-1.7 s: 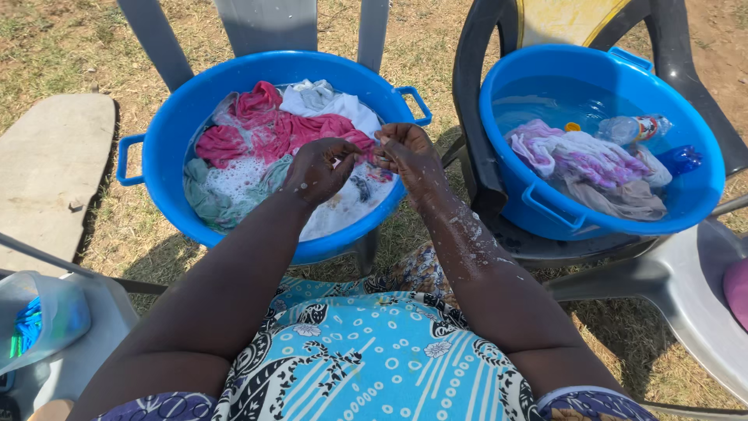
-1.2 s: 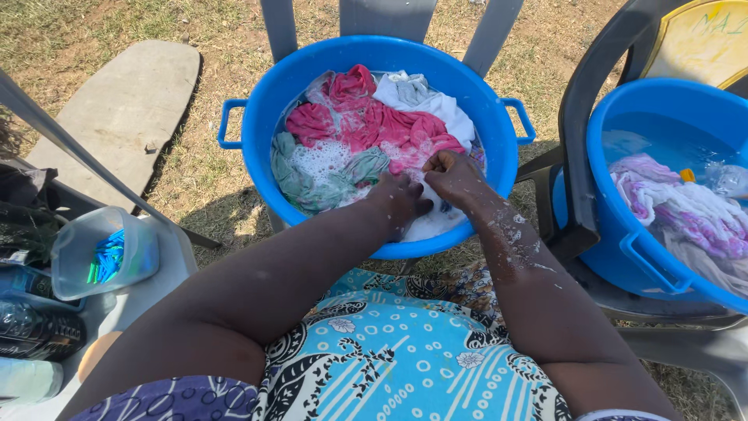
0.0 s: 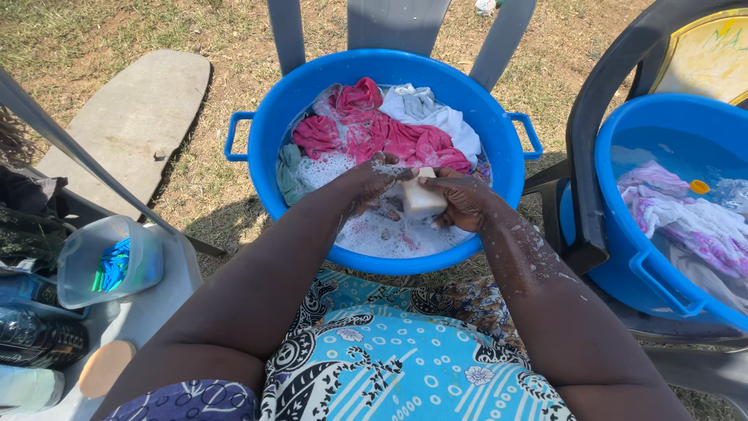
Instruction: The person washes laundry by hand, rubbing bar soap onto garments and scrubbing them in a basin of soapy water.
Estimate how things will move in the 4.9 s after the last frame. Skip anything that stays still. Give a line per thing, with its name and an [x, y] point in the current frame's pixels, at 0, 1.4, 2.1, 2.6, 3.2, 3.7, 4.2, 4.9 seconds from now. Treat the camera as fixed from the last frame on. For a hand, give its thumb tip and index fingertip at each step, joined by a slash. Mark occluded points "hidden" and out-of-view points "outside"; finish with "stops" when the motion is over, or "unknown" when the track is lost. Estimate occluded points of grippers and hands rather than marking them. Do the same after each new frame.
pink garment: [372, 132] [365, 115] [423, 114] [388, 168] [388, 184] [413, 206] [386, 208] [404, 191]
cream bar of soap: [423, 195] hidden [407, 100] [365, 104] [340, 102] [419, 125] [336, 83] hidden
left hand: [414, 173]/[396, 163] [330, 90]/[366, 93] [430, 111]/[404, 84] [389, 115]/[381, 88] [363, 95]/[361, 88] [447, 134]/[416, 103] [357, 83]/[348, 73] [390, 96]/[384, 100]
right hand: [422, 178]/[416, 175] [373, 107]/[371, 89] [435, 99]/[412, 92] [418, 92]/[382, 95] [395, 134]/[376, 126] [429, 115]/[415, 100] [385, 140]/[364, 137] [437, 127]/[433, 132]

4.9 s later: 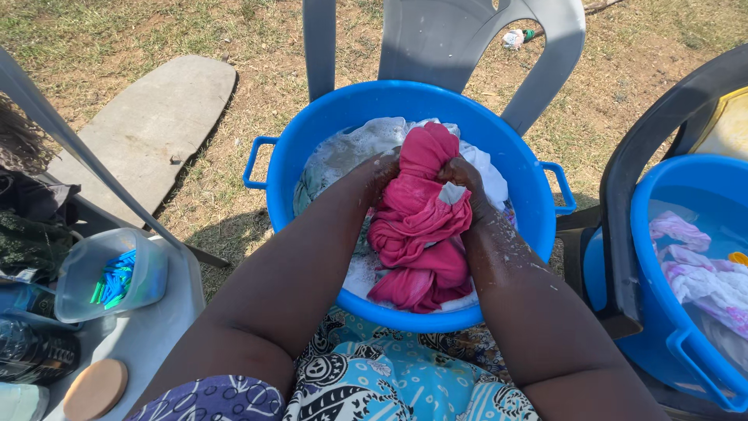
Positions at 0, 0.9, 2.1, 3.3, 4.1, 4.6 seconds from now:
pink garment: [421, 222] [417, 251] [414, 236] [416, 227] [429, 236] [401, 206]
cream bar of soap: hidden [467, 183] [414, 173] hidden hidden hidden
left hand: [415, 131]/[408, 132] [481, 192]/[472, 159] [423, 174]/[412, 160] [374, 148]/[377, 153] [432, 140]/[417, 158] [343, 115]/[333, 111]
right hand: [458, 160]/[453, 164] [456, 160]/[445, 156] [468, 150]/[457, 154] [420, 174]/[390, 208] [464, 157]/[440, 153] [429, 191]/[469, 164]

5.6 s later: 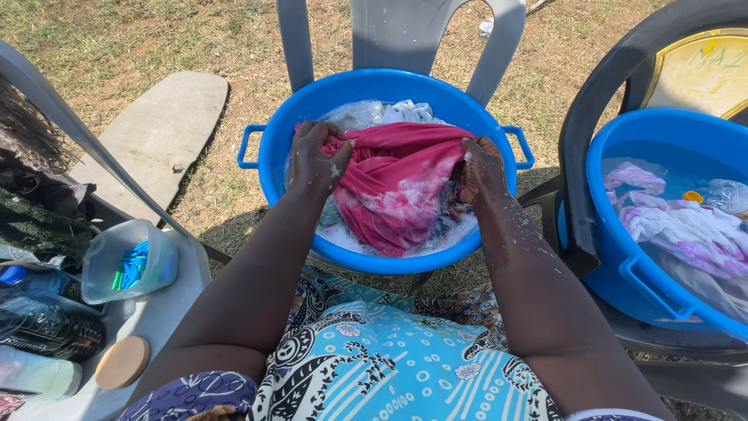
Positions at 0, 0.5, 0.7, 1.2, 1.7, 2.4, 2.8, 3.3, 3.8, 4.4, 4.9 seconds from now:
pink garment: [395, 181] [389, 169] [375, 136] [367, 174] [347, 183] [365, 186] [358, 168] [363, 191] [365, 187] [343, 173] [344, 171]
left hand: [351, 149]/[339, 141] [408, 59]/[410, 72] outside [403, 177]/[399, 122] [444, 176]/[429, 139] [393, 127]/[383, 97] [337, 88]/[344, 86] [409, 133]/[400, 124] [418, 156]/[396, 137] [458, 179]/[447, 157] [422, 130]/[421, 120]
right hand: [459, 135]/[456, 131] [413, 173]/[415, 149] [393, 198]/[395, 163] [454, 135]/[448, 136] [403, 136]/[398, 135] [423, 117]/[398, 116] [388, 149]/[388, 152] [412, 112]/[393, 118] [436, 110]/[416, 119] [415, 119]/[401, 122] [423, 116]/[403, 124]

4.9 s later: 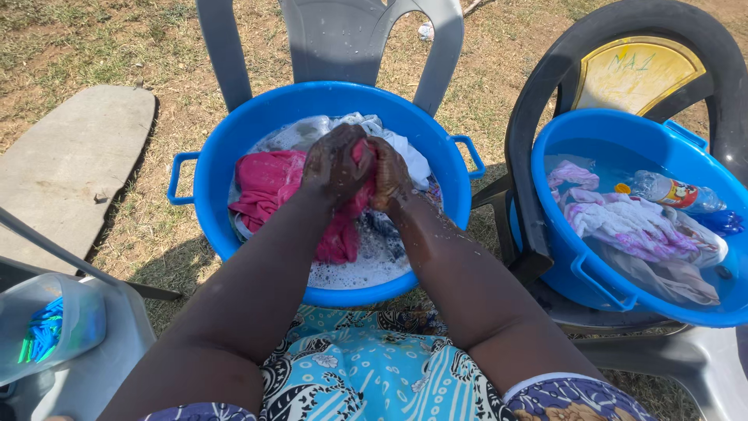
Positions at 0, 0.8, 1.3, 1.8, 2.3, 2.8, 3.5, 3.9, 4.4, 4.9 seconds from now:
pink garment: [292, 196] [289, 198] [300, 206] [307, 200] [306, 198] [298, 203] [299, 206] [298, 209] [288, 206] [301, 203]
left hand: [368, 153]/[367, 142] [385, 167]/[379, 159] [356, 170]/[350, 155] [363, 167]/[359, 136] [378, 191]/[369, 160] [380, 152]/[358, 137] [378, 152]/[379, 146] [420, 177]/[411, 182] [415, 183]/[408, 187] [385, 149]/[377, 152]
right hand: [369, 137]/[351, 144] [399, 122]/[391, 135] [370, 233]/[362, 209] [403, 164]/[412, 155] [386, 159]/[395, 151] [378, 142]/[363, 150] [431, 135]/[418, 171] [426, 135]/[415, 168] [394, 146]/[399, 164] [386, 146]/[382, 158]

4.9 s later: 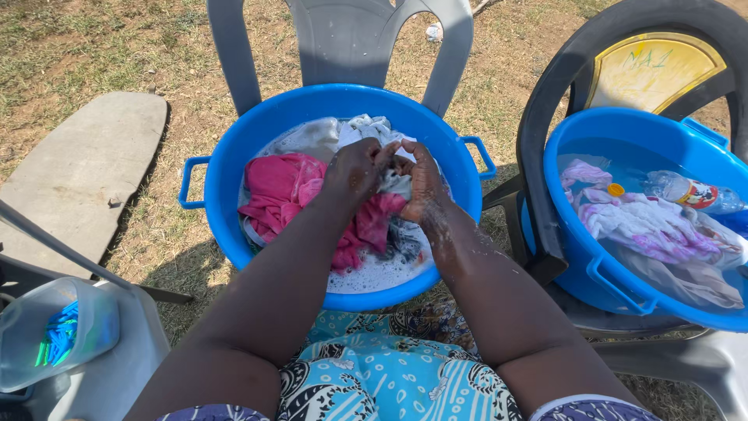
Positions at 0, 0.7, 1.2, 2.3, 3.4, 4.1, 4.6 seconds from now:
pink garment: [313, 205] [307, 204] [303, 197] [306, 207] [305, 216] [313, 225] [351, 201]
left hand: [398, 150]/[390, 153] [450, 203]/[429, 204] [414, 152]/[406, 162] [393, 155]/[377, 160] [401, 221]/[410, 212] [354, 197]/[361, 164] [352, 166]/[347, 177]
right hand: [399, 146]/[394, 159] [409, 138]/[402, 149] [420, 140]/[404, 142] [430, 141]/[403, 150] [383, 166]/[368, 184] [373, 187]/[356, 197] [400, 174]/[384, 162]

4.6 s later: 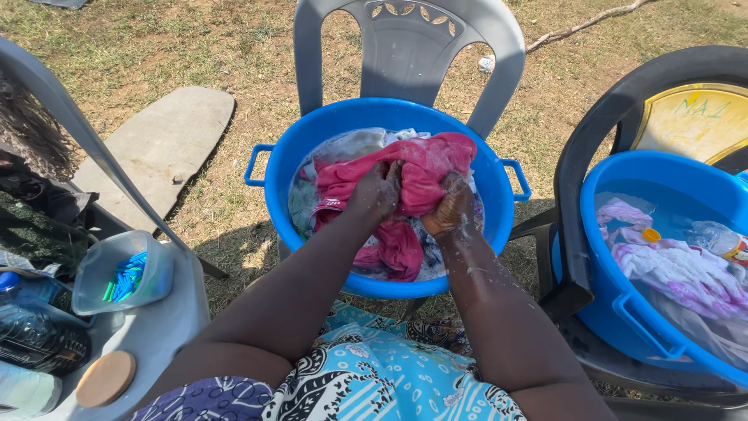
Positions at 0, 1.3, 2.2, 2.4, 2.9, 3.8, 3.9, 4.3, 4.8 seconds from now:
pink garment: [395, 193] [403, 203] [411, 241] [408, 247] [403, 236] [400, 217] [401, 218] [423, 236] [427, 257]
left hand: [401, 160]/[394, 171] [416, 199]/[426, 164] [437, 211]/[440, 204] [444, 199]/[452, 201] [368, 224]/[371, 215] [405, 126]/[405, 123] [407, 136]/[413, 134] [452, 202]/[459, 175] [446, 232]/[433, 198]
right hand: [446, 172]/[432, 160] [430, 147]/[406, 145] [425, 143]/[404, 145] [419, 154]/[402, 151] [418, 181]/[407, 179] [376, 212]/[367, 183] [409, 173]/[397, 158] [492, 164]/[489, 160] [470, 174]/[473, 169]

